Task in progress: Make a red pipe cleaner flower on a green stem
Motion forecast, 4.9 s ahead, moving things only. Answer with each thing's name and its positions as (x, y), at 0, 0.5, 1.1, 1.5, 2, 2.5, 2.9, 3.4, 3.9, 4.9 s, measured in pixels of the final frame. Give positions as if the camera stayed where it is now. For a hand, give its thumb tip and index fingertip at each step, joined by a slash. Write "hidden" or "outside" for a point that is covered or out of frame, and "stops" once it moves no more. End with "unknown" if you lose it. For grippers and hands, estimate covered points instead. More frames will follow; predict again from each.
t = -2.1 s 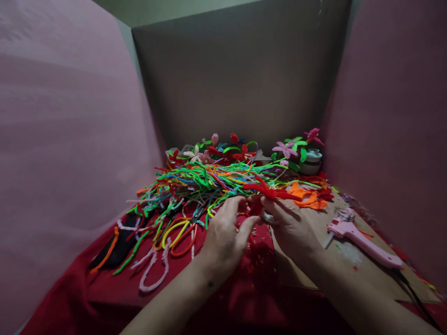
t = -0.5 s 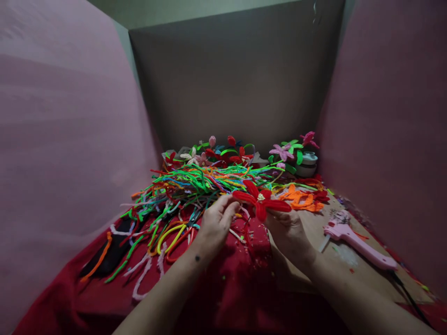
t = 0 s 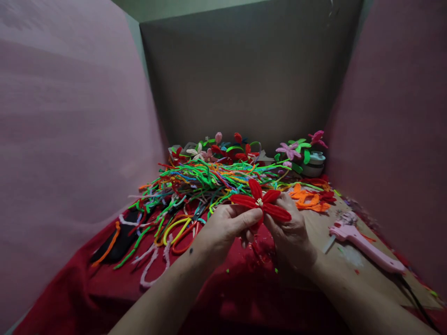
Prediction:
red pipe cleaner flower: (260, 203) (264, 204) (259, 206) (259, 211) (259, 208) (256, 213) (262, 213) (268, 195) (268, 197) (271, 180)
left hand: (260, 213)/(257, 227) (268, 216)/(271, 225) (256, 210)/(252, 218) (251, 214)/(247, 222) (235, 193)/(234, 193) (274, 240)/(263, 181) (277, 235)/(270, 187) (252, 210)/(248, 199) (253, 213)/(257, 217) (269, 191)/(267, 196)
right hand: (262, 211)/(258, 213) (263, 214)/(259, 219) (261, 213)/(257, 215) (259, 220)/(254, 223) (261, 215)/(257, 220) (259, 221)/(258, 227) (268, 232)/(258, 229) (266, 200)/(260, 201) (263, 202)/(257, 204) (270, 187)/(266, 192)

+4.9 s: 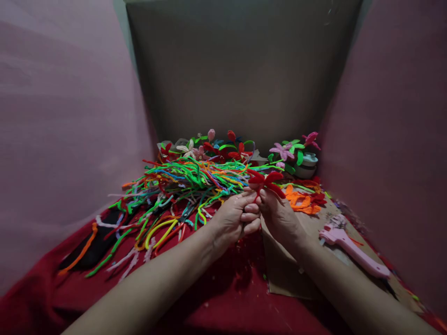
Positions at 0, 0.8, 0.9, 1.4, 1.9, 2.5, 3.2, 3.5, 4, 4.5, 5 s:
red pipe cleaner flower: (264, 182) (262, 191) (262, 191) (258, 193) (259, 191) (268, 190) (257, 199) (257, 198) (257, 200) (264, 194) (264, 191)
left hand: (262, 194)/(259, 200) (254, 205)/(258, 212) (253, 204)/(256, 213) (256, 201)/(255, 213) (257, 199)/(253, 212) (242, 184)/(245, 190) (246, 201)/(244, 210) (244, 198)/(246, 208) (242, 203)/(241, 211) (245, 193)/(245, 196) (257, 209)/(255, 208)

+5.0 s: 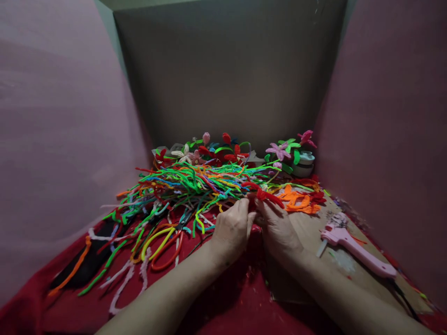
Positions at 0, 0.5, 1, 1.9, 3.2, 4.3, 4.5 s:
red pipe cleaner flower: (261, 194) (254, 193) (254, 190) (257, 196) (257, 194) (252, 204) (253, 207)
left hand: (254, 213)/(253, 211) (246, 210)/(249, 215) unknown
right hand: (258, 200)/(252, 197) (253, 203)/(245, 201) (254, 201)/(245, 196) (256, 200)/(251, 198) (255, 203)/(249, 205) (252, 217)/(249, 234) (251, 219)/(248, 235)

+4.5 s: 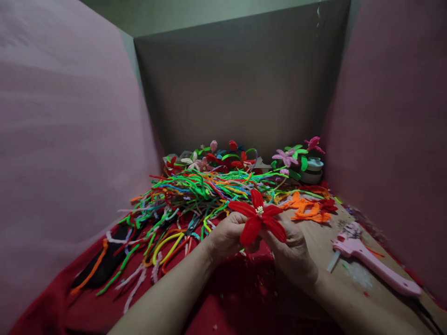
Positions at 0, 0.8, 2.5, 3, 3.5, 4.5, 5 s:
red pipe cleaner flower: (258, 214) (256, 221) (264, 203) (266, 204) (263, 205) stops
left hand: (255, 233)/(255, 235) (256, 231)/(265, 221) (257, 216)/(260, 231) (261, 218)/(264, 228) (260, 217)/(264, 223) (254, 214)/(258, 227) (260, 218)/(259, 226)
right hand: (257, 226)/(254, 242) (255, 234)/(251, 247) (260, 210)/(251, 209) (258, 210)/(252, 211) unknown

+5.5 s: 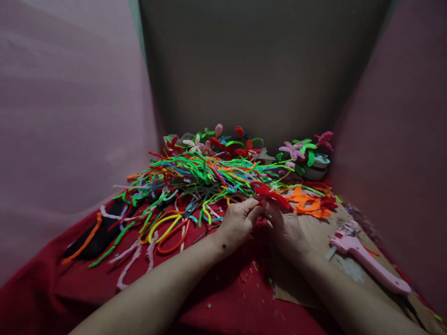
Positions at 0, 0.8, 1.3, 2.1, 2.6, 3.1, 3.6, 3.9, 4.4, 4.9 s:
red pipe cleaner flower: (268, 194) (267, 189) (269, 194) (269, 195) (266, 193) (268, 194) (263, 207) (261, 210) (262, 209) (266, 202)
left hand: (267, 207)/(264, 219) (263, 202)/(265, 217) (265, 204)/(257, 220) (260, 204)/(260, 216) (258, 204)/(261, 216) (262, 209)/(264, 216) (237, 180)/(236, 210) (244, 202)/(241, 215) (240, 194)/(240, 211) (240, 183)/(237, 202)
right hand: (266, 201)/(259, 203) (267, 201)/(263, 212) unknown

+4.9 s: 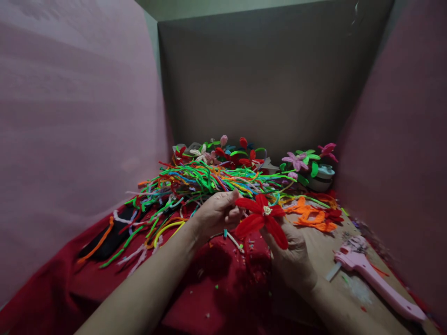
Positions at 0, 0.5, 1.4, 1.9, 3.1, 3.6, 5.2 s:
red pipe cleaner flower: (265, 213) (274, 196) (268, 200) (266, 199) (269, 204) (269, 204) (268, 200)
left hand: (241, 193)/(237, 211) (272, 224)/(269, 209) (262, 213)/(262, 226) (264, 211)/(261, 222) (266, 212)/(261, 227) (261, 217)/(261, 225) (265, 215)/(259, 230)
right hand: (260, 228)/(253, 218) (272, 209)/(263, 205) (263, 213)/(256, 207) (265, 211)/(258, 209) (261, 213)/(257, 205) (265, 214)/(257, 214) (267, 212)/(261, 217)

